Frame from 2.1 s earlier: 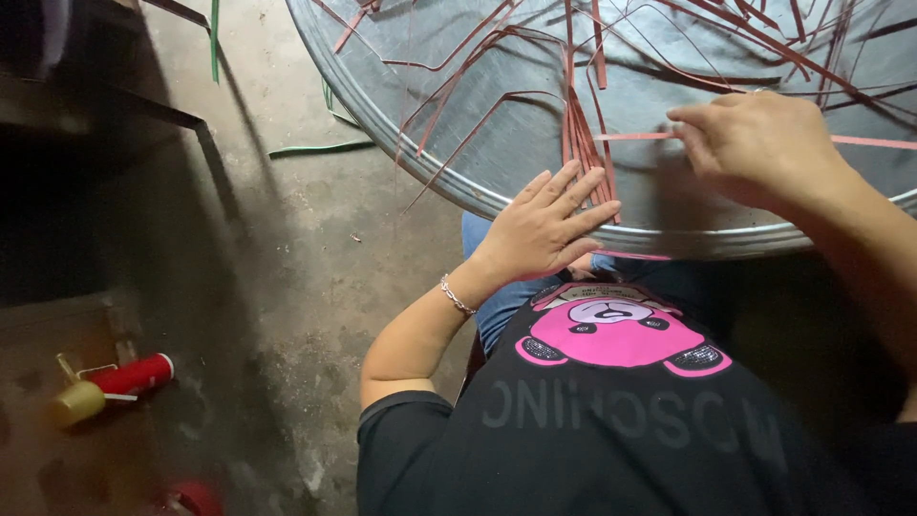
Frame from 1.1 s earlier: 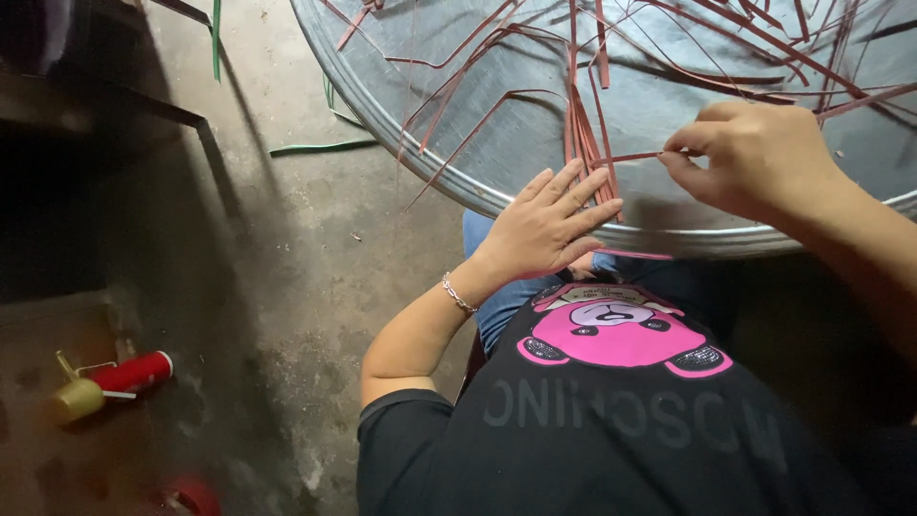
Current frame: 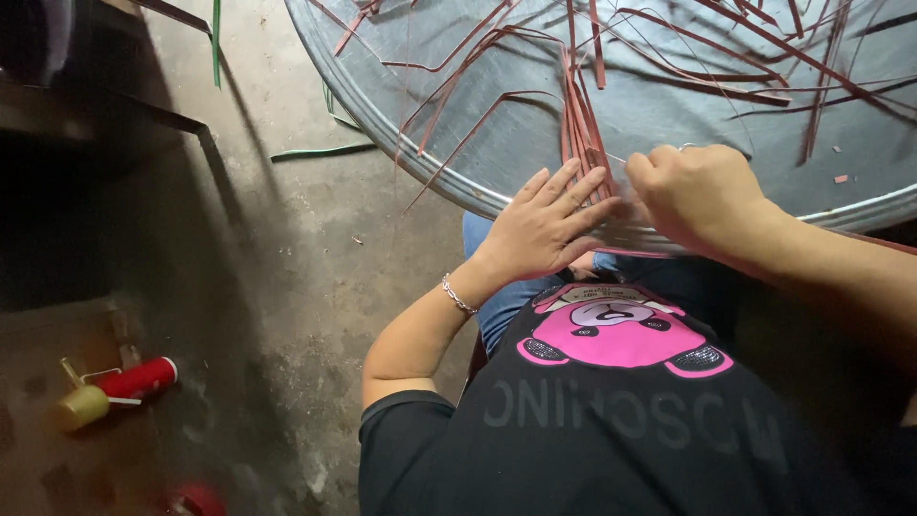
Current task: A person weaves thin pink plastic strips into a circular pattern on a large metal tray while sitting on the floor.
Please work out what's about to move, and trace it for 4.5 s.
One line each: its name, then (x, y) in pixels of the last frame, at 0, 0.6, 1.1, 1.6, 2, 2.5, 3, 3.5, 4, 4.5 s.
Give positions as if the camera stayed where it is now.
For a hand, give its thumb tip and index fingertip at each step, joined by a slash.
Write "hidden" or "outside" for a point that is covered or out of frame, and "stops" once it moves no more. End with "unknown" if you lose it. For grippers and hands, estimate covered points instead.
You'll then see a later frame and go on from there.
long pink plastic strip: (759, 206) (619, 157) (623, 158) (625, 161) (620, 164) (613, 156) (751, 183) (615, 155) (606, 133) (601, 107)
right hand: (639, 190)/(659, 178) (650, 167)/(668, 163) (654, 163)/(672, 159) (655, 157)/(663, 154) (627, 165)/(652, 163) (629, 159)/(646, 160) (634, 155)/(642, 156) (640, 156)/(653, 157) (626, 132)/(637, 137) (618, 105)/(624, 105)

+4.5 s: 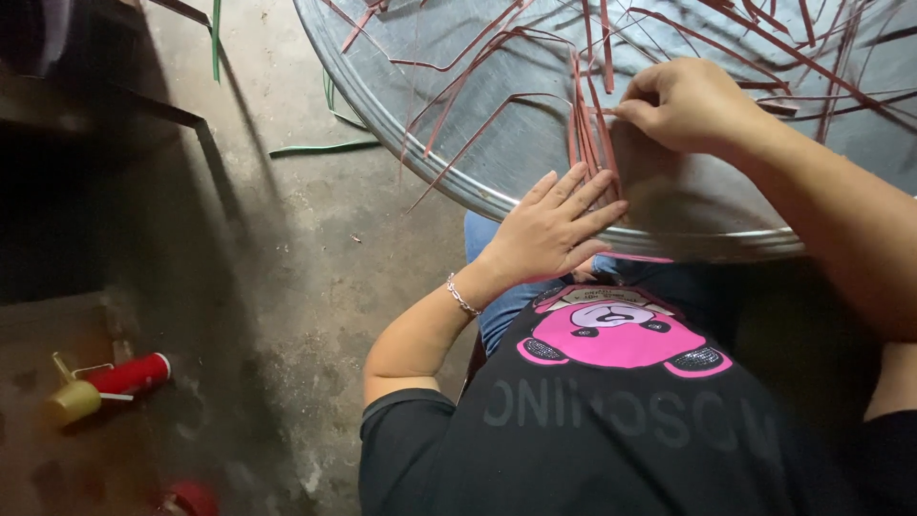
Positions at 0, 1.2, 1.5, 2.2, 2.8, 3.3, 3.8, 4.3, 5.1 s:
long pink plastic strip: (608, 110) (801, 145) (848, 164) (886, 186) (600, 129) (598, 131) stops
right hand: (625, 109)/(631, 109) (628, 143)/(634, 149) (626, 147)/(629, 148) (621, 137)/(625, 141) (618, 127)/(615, 130) (621, 127)/(609, 128) (630, 124)/(612, 129) (630, 126)/(618, 130) (621, 135)/(605, 133)

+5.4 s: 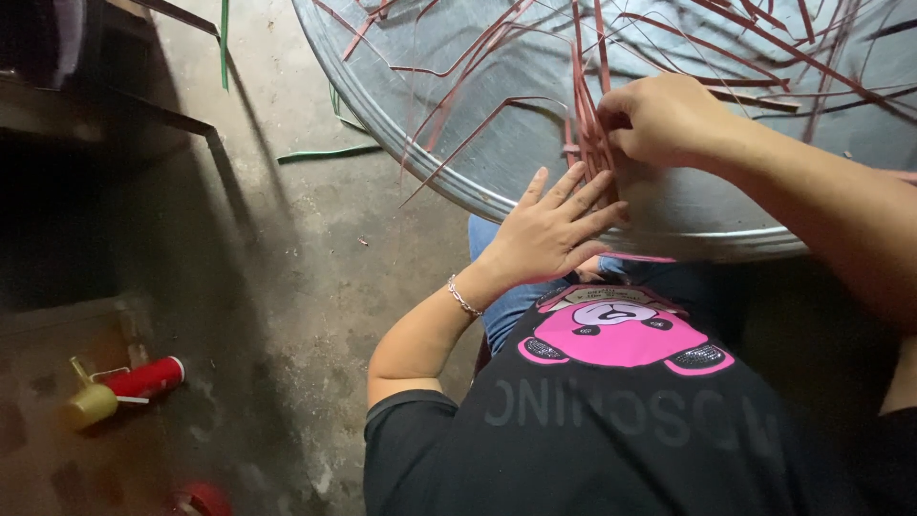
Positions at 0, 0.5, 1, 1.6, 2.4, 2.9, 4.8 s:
long pink plastic strip: (576, 148) (794, 182) (762, 127) (750, 114) (749, 142) (762, 153) (747, 164)
right hand: (620, 139)/(610, 135) (657, 160)/(646, 151) (660, 148)/(649, 134) (647, 158)/(636, 145) (646, 176)/(634, 166) (648, 184)/(637, 175) (912, 52)/(874, 44)

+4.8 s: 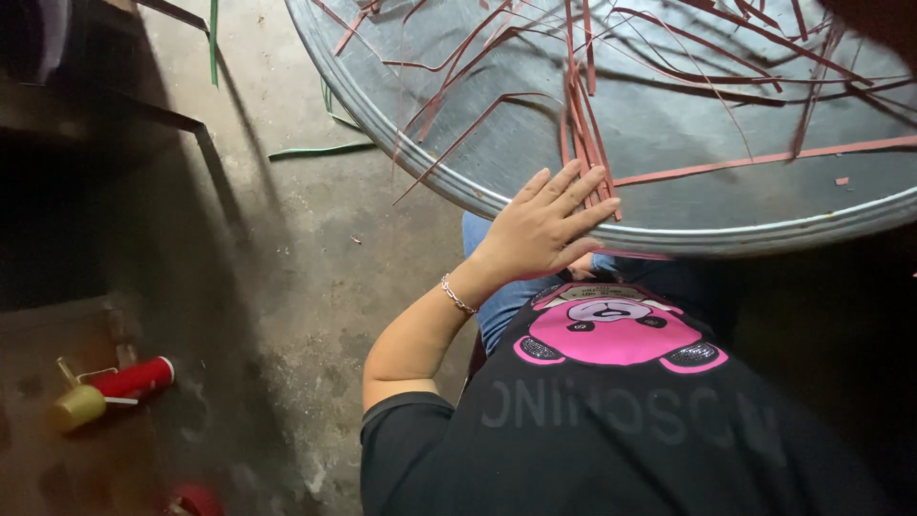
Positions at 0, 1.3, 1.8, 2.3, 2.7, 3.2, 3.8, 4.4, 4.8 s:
thin pink plastic strip: hidden (601, 121) (601, 125) (587, 119) (584, 88) (583, 84) (584, 57) (582, 24) (570, 21)
right hand: (900, 50)/(863, 42) (630, 116)/(614, 116) (662, 120)/(622, 125) (606, 111)/(604, 104) (596, 85)/(585, 70) (595, 86)/(588, 63) (606, 51)/(586, 47) (587, 3)/(579, 22) (585, 15)/(567, 12)

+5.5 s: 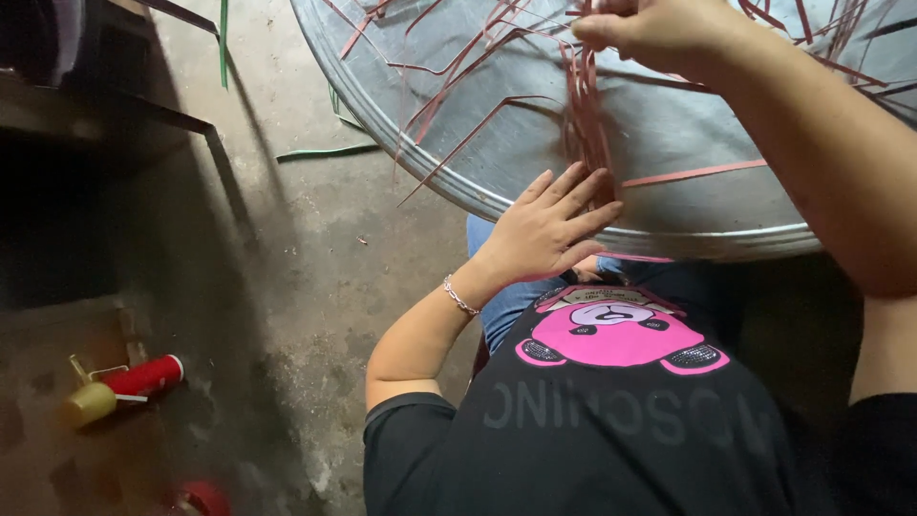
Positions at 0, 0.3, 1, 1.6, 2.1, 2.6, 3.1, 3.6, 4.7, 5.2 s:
thin pink plastic strip: (576, 36) (615, 74) (629, 134) (615, 102) (602, 112) (607, 113) (604, 95) (599, 97) (597, 101) (601, 137)
right hand: (584, 31)/(579, 31) (640, 80)/(630, 77) (663, 130)/(656, 128) (637, 93)/(642, 95) (624, 110)/(626, 100) (618, 113)/(623, 106) (619, 97)/(624, 99) (615, 98)/(617, 93) (620, 100)/(617, 98) (620, 135)/(614, 128)

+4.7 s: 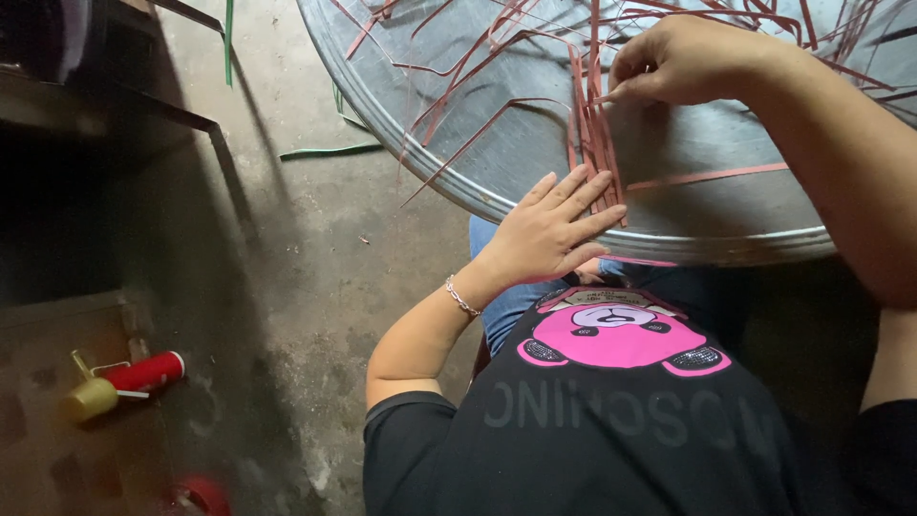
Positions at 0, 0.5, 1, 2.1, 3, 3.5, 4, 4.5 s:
thin pink plastic strip: (600, 100) (604, 137) (609, 143) (609, 143) (595, 124) (592, 105) (593, 101) (588, 90)
right hand: (624, 100)/(620, 97) (623, 135)/(617, 128) (625, 143)/(633, 126) (623, 142)/(630, 127) (619, 117)/(624, 102) (604, 104)/(615, 97) (613, 96)/(605, 87) (610, 86)/(601, 76)

